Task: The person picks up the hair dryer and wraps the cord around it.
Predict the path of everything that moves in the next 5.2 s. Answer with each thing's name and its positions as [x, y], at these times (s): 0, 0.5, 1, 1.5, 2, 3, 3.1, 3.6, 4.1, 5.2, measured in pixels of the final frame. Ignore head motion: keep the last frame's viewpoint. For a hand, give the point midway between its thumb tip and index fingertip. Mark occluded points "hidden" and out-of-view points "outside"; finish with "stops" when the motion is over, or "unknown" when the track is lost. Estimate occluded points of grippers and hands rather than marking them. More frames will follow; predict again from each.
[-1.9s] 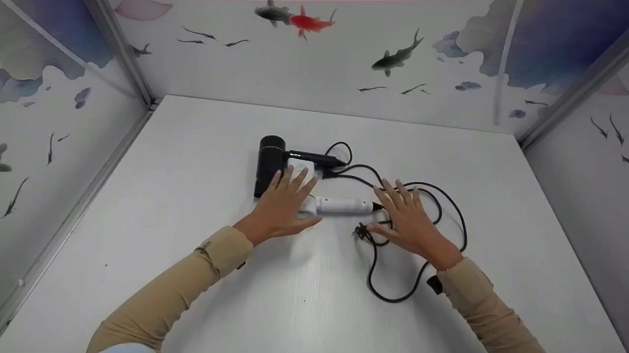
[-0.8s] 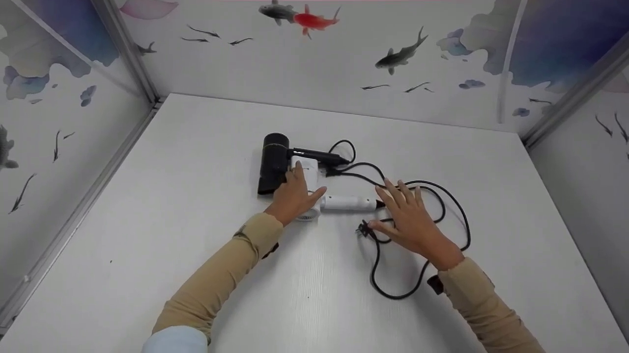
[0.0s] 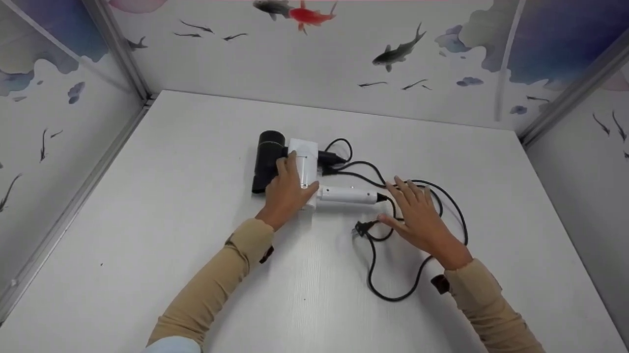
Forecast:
white hair dryer with black cord: [310, 182] [305, 161] [305, 161] [312, 171] [309, 169] [302, 184] [302, 183] [298, 174] [297, 175] [303, 185]
left hand: [311, 167] [298, 148] [301, 158] [309, 165] [309, 162] [304, 172] [303, 172] [298, 164] [295, 164] [306, 174]
right hand: [388, 202] [409, 185] [404, 184] [387, 190] [376, 195] [389, 188] [390, 187] [373, 199] [373, 206] [390, 192]

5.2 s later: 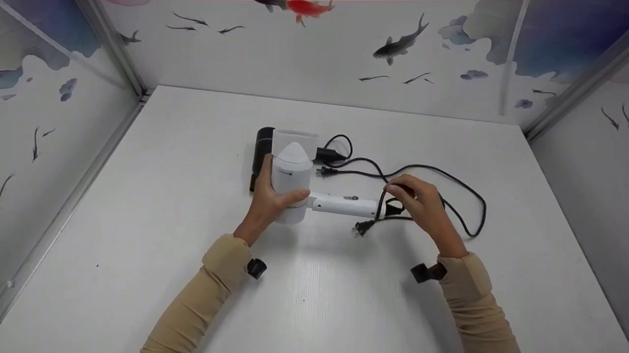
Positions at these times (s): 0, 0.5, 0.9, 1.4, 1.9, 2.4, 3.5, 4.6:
white hair dryer with black cord: [301, 185] [299, 183] [290, 173] [281, 166] [289, 170] [295, 176] [291, 167] [296, 177]
left hand: [304, 174] [301, 169] [290, 160] [278, 153] [287, 157] [295, 160] [292, 153] [294, 162]
right hand: [391, 191] [386, 197] [369, 206] [366, 220] [377, 207] [386, 193] [382, 189] [381, 198]

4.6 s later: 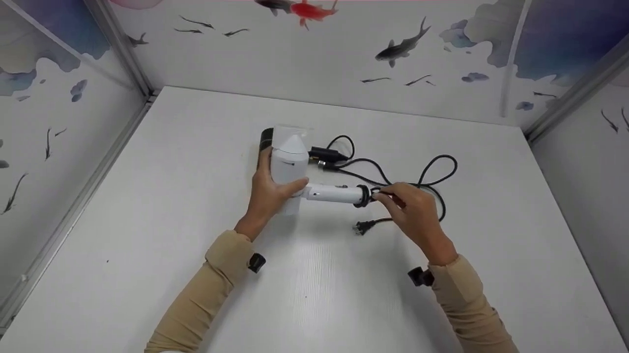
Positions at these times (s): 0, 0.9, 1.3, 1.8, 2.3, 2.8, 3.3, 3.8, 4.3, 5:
white hair dryer with black cord: [299, 177] [305, 184] [301, 184] [293, 172] [290, 167] [288, 163] [290, 169] [304, 184] [304, 184] [300, 176]
left hand: [297, 163] [308, 169] [303, 168] [293, 158] [287, 155] [287, 152] [290, 158] [307, 169] [309, 172] [301, 161]
right hand: [381, 198] [388, 195] [384, 197] [380, 201] [362, 202] [366, 208] [372, 198] [385, 195] [389, 193] [384, 197]

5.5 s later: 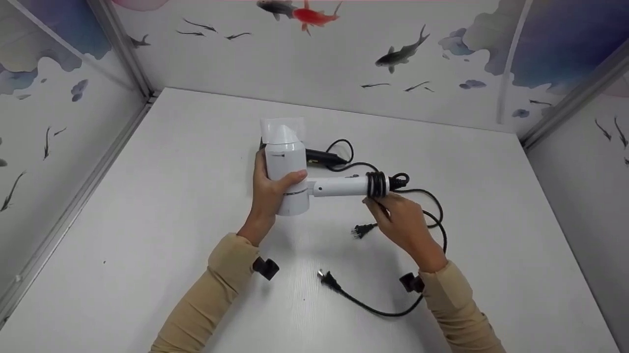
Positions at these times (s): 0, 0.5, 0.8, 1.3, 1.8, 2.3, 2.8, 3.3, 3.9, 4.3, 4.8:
white hair dryer with black cord: [297, 172] [287, 164] [283, 163] [295, 173] [308, 188] [311, 193] [309, 191] [309, 188] [293, 171] stops
left hand: [296, 159] [284, 154] [280, 155] [293, 161] [310, 173] [315, 179] [311, 177] [311, 174] [293, 162] stops
right hand: [371, 205] [368, 207] [367, 212] [367, 209] [377, 198] [382, 204] [384, 199] [385, 197] [361, 208] [364, 205] [373, 199]

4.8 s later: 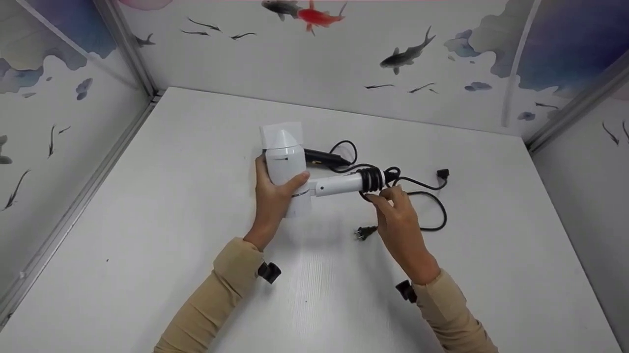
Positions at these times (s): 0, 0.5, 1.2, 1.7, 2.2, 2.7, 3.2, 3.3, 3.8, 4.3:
white hair dryer with black cord: [297, 173] [301, 173] [311, 182] [320, 196] [318, 197] [314, 195] [311, 183] [312, 182] [300, 174] [301, 175]
left hand: [296, 163] [300, 162] [312, 170] [324, 182] [323, 184] [319, 180] [313, 170] [313, 169] [300, 161] [298, 164]
right hand: [376, 201] [378, 201] [383, 200] [388, 199] [381, 206] [380, 209] [370, 210] [366, 212] [361, 225] [371, 219]

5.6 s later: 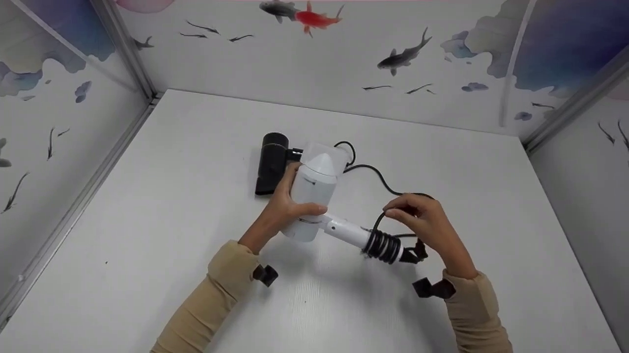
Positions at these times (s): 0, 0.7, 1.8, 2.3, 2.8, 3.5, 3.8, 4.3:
white hair dryer with black cord: [319, 201] [309, 187] [312, 188] [322, 198] [326, 203] [335, 199] [352, 188] [416, 169]
left hand: [323, 187] [310, 173] [313, 173] [327, 184] [332, 188] [343, 184] [343, 170] [318, 193]

